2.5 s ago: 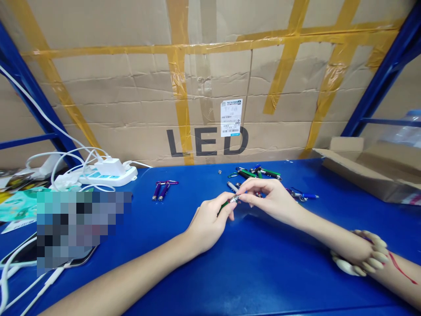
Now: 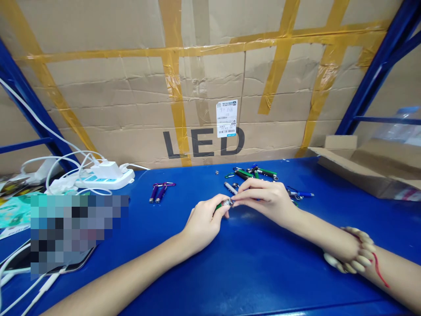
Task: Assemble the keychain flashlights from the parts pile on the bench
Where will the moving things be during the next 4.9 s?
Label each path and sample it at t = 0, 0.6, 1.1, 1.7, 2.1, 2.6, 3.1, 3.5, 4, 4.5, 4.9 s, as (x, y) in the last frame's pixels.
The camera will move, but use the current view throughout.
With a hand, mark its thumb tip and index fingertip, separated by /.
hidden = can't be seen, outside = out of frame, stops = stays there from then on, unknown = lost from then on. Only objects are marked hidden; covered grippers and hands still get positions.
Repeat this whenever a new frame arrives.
green keychain flashlight: (222, 205) (222, 206) (222, 206) (227, 210) (226, 212) (226, 213) (223, 211) (223, 210) (223, 209) (220, 205) (222, 209)
left hand: (227, 203)/(232, 212) (228, 205)/(232, 213) (228, 206)/(232, 214) (231, 210)/(236, 217) (232, 213)/(235, 214) (232, 215)/(235, 213) (231, 212)/(233, 207) (229, 210)/(232, 207) (230, 210)/(230, 209) (227, 205)/(234, 204) (230, 208)/(235, 211)
right hand: (237, 200)/(233, 201) (235, 201)/(233, 201) (236, 202)/(234, 202) (233, 204)/(237, 206) (234, 207)/(237, 207) (233, 208)/(237, 207) (231, 207)/(235, 208) (231, 207)/(235, 209) (230, 207)/(235, 208) (231, 204)/(234, 201) (237, 205)/(234, 205)

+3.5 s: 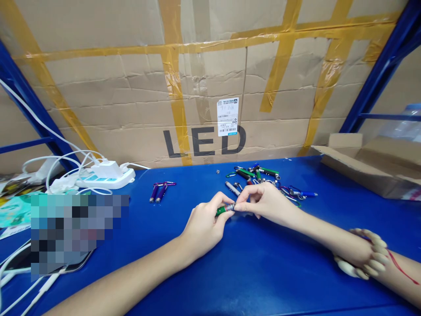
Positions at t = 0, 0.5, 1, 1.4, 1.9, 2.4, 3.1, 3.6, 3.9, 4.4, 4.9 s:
small metal ring: (234, 206) (234, 206) (233, 201) (234, 205) (239, 212) (240, 215) (237, 210) (237, 209) (238, 212) (235, 210) hidden
left hand: (230, 210)/(233, 208) (231, 210)/(231, 209) (228, 205)/(235, 204) (231, 208)/(237, 211) (236, 213)/(243, 219) (236, 216)/(243, 222) (234, 213)/(241, 215) (233, 213)/(239, 213) (235, 216)/(239, 217) (232, 215)/(239, 213) (232, 214)/(237, 211)
right hand: (232, 208)/(236, 209) (231, 207)/(236, 208) (232, 204)/(235, 201) (238, 205)/(235, 205) (241, 214)/(242, 213) (239, 218)/(243, 215) (232, 209)/(240, 211) (232, 209)/(239, 208) (234, 213)/(239, 212) (231, 209)/(240, 216) (230, 206)/(245, 215)

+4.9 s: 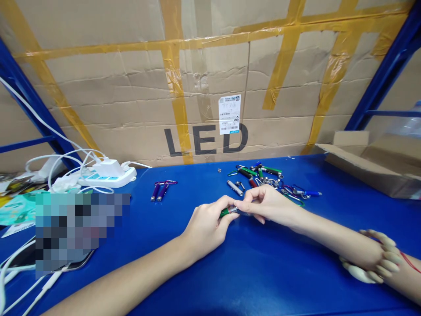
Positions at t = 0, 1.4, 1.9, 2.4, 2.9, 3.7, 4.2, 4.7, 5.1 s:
green keychain flashlight: (228, 211) (229, 212) (229, 212) (229, 214) (220, 201) (211, 198) (215, 200) stops
left hand: (234, 213)/(239, 210) (234, 213)/(238, 217) (233, 215)/(237, 215) (234, 215)/(242, 211) (225, 201)/(230, 185) (219, 193)/(224, 191) (222, 198)/(228, 196) stops
right hand: (231, 206)/(247, 214) (240, 210)/(241, 212) (236, 210)/(241, 212) (233, 211)/(245, 217) (246, 179)/(254, 183) (247, 174)/(243, 176) (218, 171)/(214, 172) (221, 174)/(221, 175) (223, 173)/(220, 172)

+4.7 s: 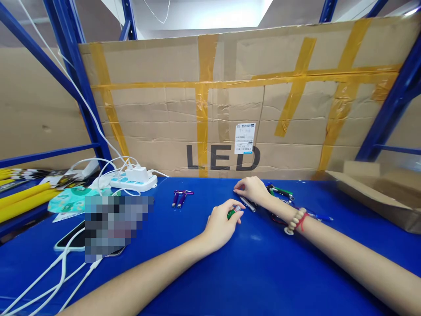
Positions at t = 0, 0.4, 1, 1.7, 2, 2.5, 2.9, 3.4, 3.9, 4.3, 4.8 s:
small metal ring: (234, 190) (235, 186) hidden hidden hidden hidden hidden hidden hidden (240, 201) (238, 200)
right hand: (236, 189)/(236, 190) (238, 188)/(235, 187) (245, 207)/(233, 204) (243, 204)/(232, 200) (243, 205)/(232, 200) (244, 203)/(233, 198) (246, 202)/(233, 196) (244, 203)/(232, 198) (244, 204)/(232, 199) (243, 201)/(237, 200) (240, 201)/(238, 204)

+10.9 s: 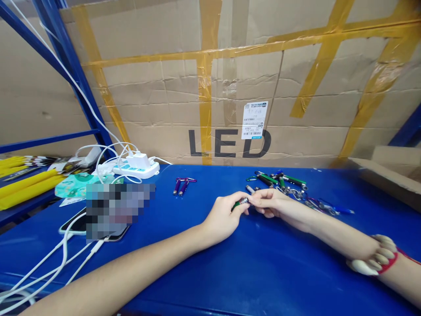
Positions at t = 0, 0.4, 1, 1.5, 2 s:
small metal ring: (249, 200) (246, 193) (254, 208) stops
left hand: (248, 203)/(256, 207) (246, 199)/(250, 204) (251, 210)/(256, 217) (250, 209)/(256, 214) (251, 211)/(255, 214)
right hand: (247, 200)/(254, 210) (248, 195)/(246, 192) (252, 209)/(255, 207) stops

